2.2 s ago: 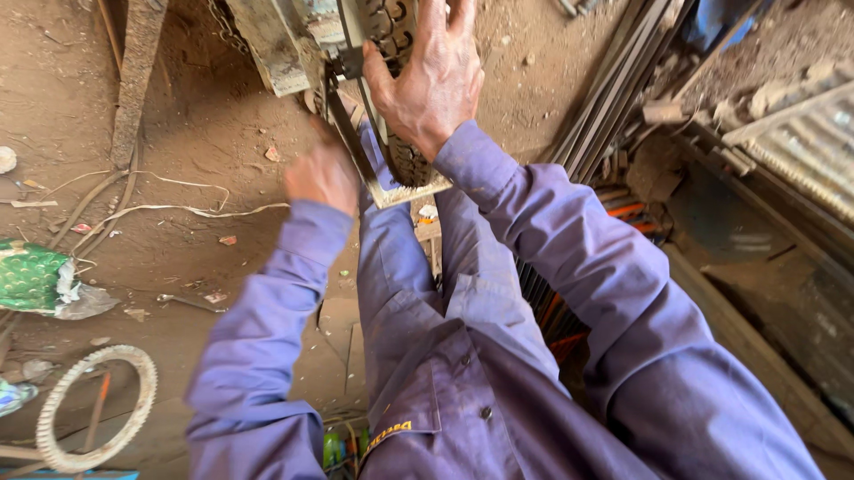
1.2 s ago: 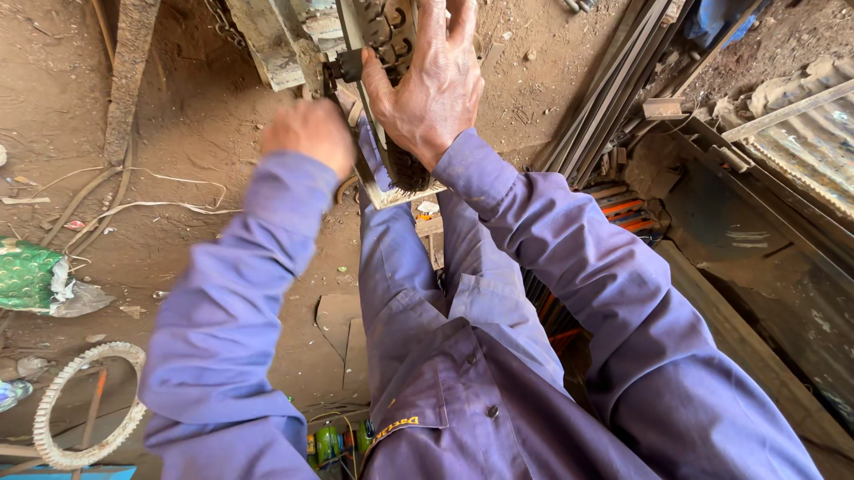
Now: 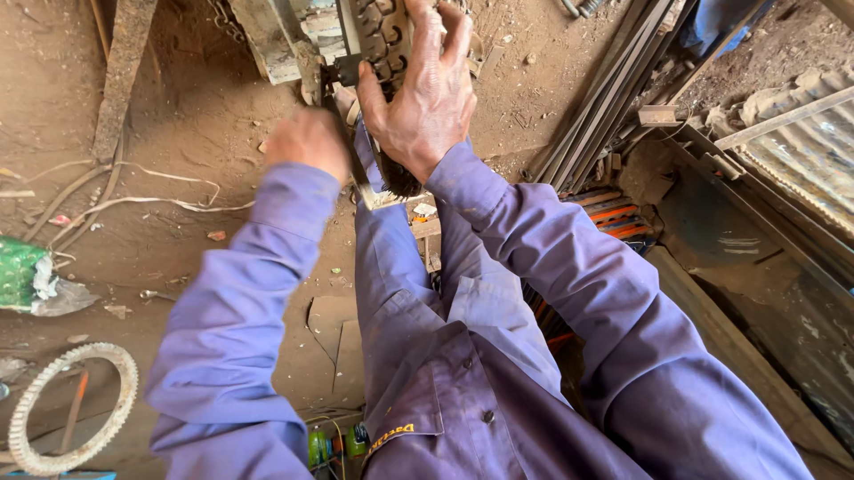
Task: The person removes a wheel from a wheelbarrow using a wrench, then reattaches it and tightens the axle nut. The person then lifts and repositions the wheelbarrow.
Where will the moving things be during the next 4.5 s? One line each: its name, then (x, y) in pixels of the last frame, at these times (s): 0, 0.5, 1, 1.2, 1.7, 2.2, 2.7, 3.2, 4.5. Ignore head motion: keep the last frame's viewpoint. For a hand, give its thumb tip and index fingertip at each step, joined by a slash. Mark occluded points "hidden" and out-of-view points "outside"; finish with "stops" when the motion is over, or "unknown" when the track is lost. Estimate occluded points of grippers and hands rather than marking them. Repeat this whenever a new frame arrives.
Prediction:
steel wrench: (310, 126) (316, 128) (309, 114) (321, 109) (326, 121) (331, 127) (337, 125) (346, 130) (304, 179)
left hand: (321, 137)/(321, 132) (318, 153)/(301, 113) (300, 162)/(289, 138) (320, 135)/(315, 135) (336, 160)/(333, 159) (330, 164)/(324, 159) (342, 169)/(327, 148) (348, 161)/(329, 141) (325, 201)/(316, 202)
right hand: (370, 67)/outside (365, 67)/outside (360, 76)/(398, 6) (359, 72)/(399, 2) (356, 70)/outside (359, 68)/outside (352, 47)/outside (355, 54)/outside unknown

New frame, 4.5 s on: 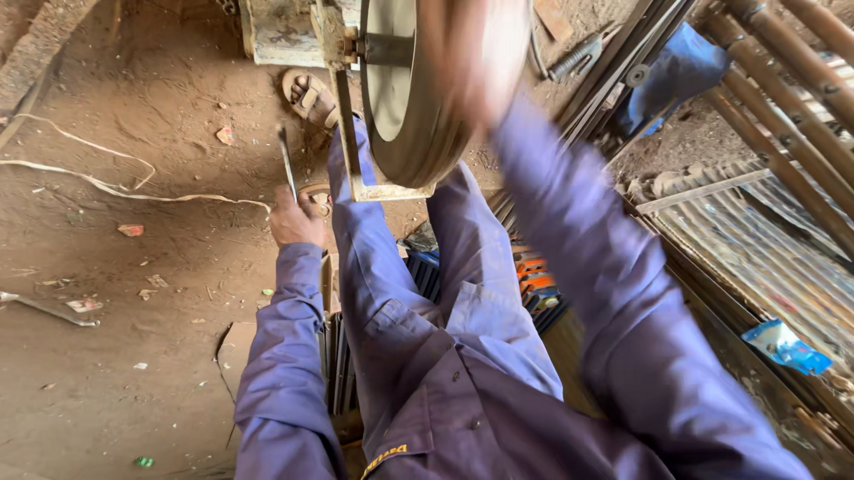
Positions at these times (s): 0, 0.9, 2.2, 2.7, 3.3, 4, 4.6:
steel wrench: (287, 167) (358, 97) (340, 80) (345, 84) (353, 89) (362, 101) (338, 328)
wheelbarrow wheel with knobby tire: hidden (479, 41) (442, 38) (450, 4) (449, 13) (434, 50) (462, 53)
left hand: (306, 194)/(295, 193) (355, 142)/(344, 124) (353, 118)/(351, 119) (353, 128)/(353, 136) (353, 128)/(355, 135) (367, 134)/(366, 147) (363, 328)/(360, 339)

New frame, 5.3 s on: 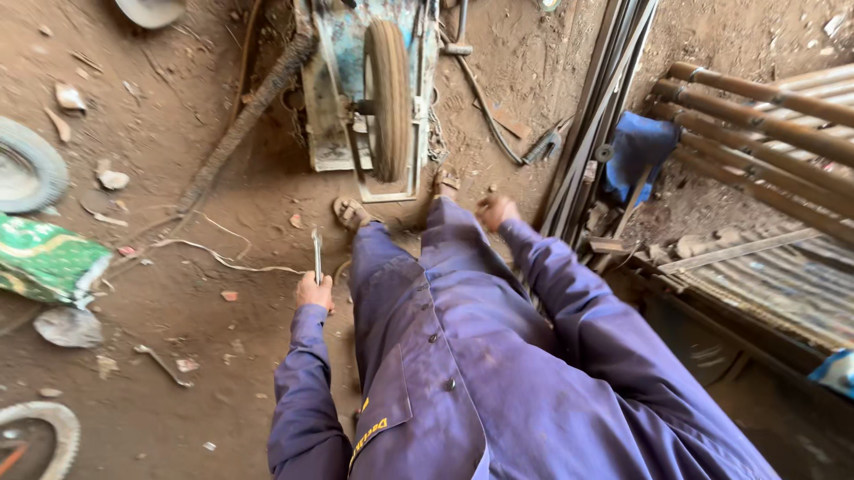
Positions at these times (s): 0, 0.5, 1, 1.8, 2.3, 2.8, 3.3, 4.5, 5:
steel wrench: (318, 259) (258, 258) (336, 239) (344, 264) (268, 266) (320, 281) hidden (265, 276) (326, 220)
left hand: (330, 275)/(325, 280) (272, 268)/(268, 279) (350, 248)/(334, 249) (357, 269)/(346, 275) (287, 277)/(277, 279) (337, 290)/(336, 289) (377, 303)/(380, 306) (283, 286)/(281, 289) (340, 239)/(330, 240)
right hand: (478, 210)/(480, 205) (454, 218)/(461, 210) (479, 188)/(481, 179) (462, 166)/(463, 157) (418, 211)/(422, 200) (386, 200)/(386, 190) (328, 178)/(327, 168) (421, 217)/(425, 211) (437, 196)/(440, 188)

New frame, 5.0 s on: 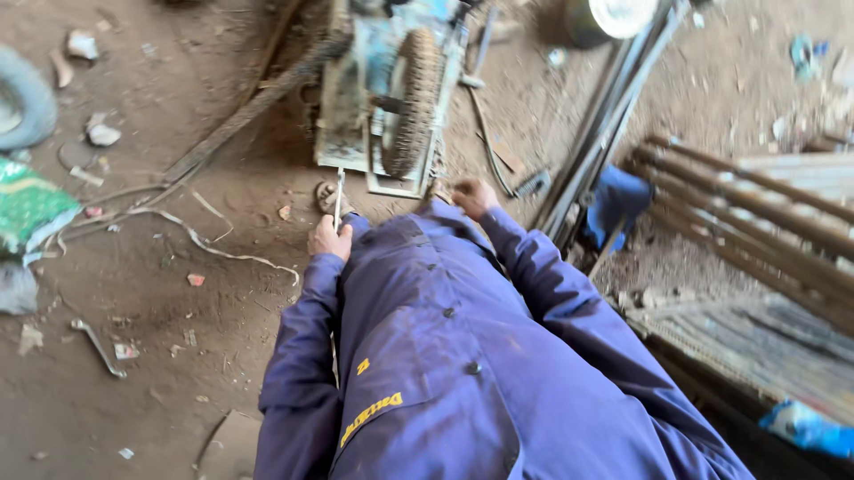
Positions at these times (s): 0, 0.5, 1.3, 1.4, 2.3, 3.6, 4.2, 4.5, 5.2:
steel wrench: (338, 203) (410, 208) (384, 208) (404, 206) (445, 185) (449, 100) (446, 98) (449, 110) hidden
left hand: (348, 223)/(338, 223) (412, 224)/(399, 217) (366, 237)/(362, 222) (352, 239)/(347, 225) (328, 208)/(319, 198) (430, 87)/(391, 51) (435, 74)/(395, 42) (433, 60)/(395, 30) (369, 236)/(350, 220)
right hand: (451, 194)/(453, 189) (440, 191)/(440, 189) (400, 185)/(396, 194) (424, 187)/(416, 197) (440, 205)/(439, 194) (460, 115)/(455, 124) (452, 111)/(454, 123) (448, 128)/(454, 136) (518, 260)/(523, 270)

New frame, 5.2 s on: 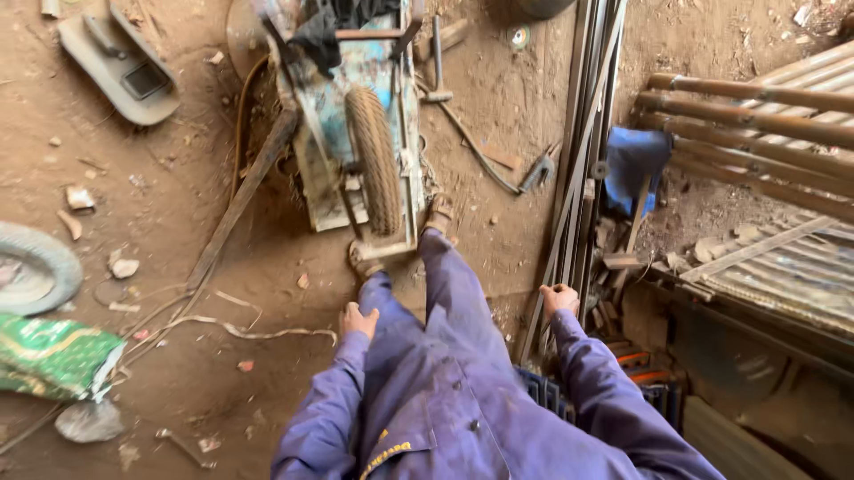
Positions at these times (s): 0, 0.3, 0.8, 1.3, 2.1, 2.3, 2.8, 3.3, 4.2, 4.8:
worn light-blue wheelbarrow: (354, 93) (354, 93) (354, 93) (354, 93) (340, 123) (333, 122) (334, 123) (339, 121) (346, 108) (339, 76)
wheelbarrow wheel with knobby tire: (372, 163) (372, 163) (372, 163) (372, 163) (372, 154) (364, 151) (347, 139) (352, 153) (367, 161) (373, 174)
long rusty flat metal bar: (243, 197) (243, 197) (243, 197) (243, 197) (243, 197) (243, 197) (249, 212) (221, 272) (268, 360) (226, 320)
left hand: (379, 303)/(356, 292) (317, 310)/(300, 307) (347, 319)/(331, 314) (345, 353)/(329, 353) (199, 293)/(189, 295) (217, 230)/(203, 222) (296, 154)/(287, 135) (280, 275)/(280, 258) (346, 394)/(342, 386) (235, 349)/(228, 344)
right hand: (538, 280)/(547, 287) (494, 305)/(503, 308) (476, 307)/(484, 303) (428, 234)/(442, 214) (373, 173)/(410, 166) (366, 179)/(398, 170) (361, 164)/(382, 151) (373, 168)/(405, 158) (382, 158)/(415, 147) (508, 335)/(508, 335)

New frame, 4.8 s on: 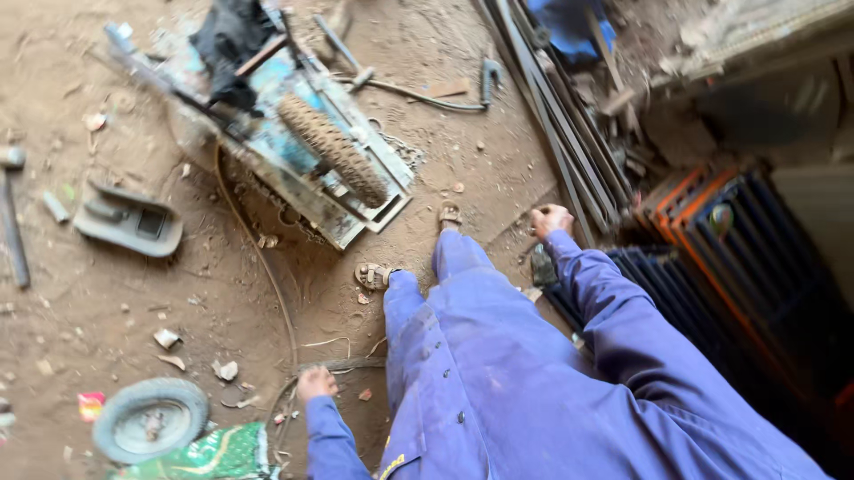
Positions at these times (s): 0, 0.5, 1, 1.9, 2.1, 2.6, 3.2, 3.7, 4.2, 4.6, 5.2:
worn light-blue wheelbarrow: (274, 120) (274, 120) (304, 98) (276, 99) stops
left hand: (327, 358)/(320, 358) (405, 258)/(396, 253) (441, 215)/(430, 207) (402, 126)/(390, 125) (406, 113)/(392, 114) (457, 102)/(444, 107) (406, 34)/(395, 45) outside outside outside outside
right hand: (531, 209)/(533, 210) (568, 222)/(571, 225) (604, 174)/(604, 177) (630, 91)/(633, 94) (620, 78)/(625, 80) (584, 15)/(585, 17) outside outside outside outside outside

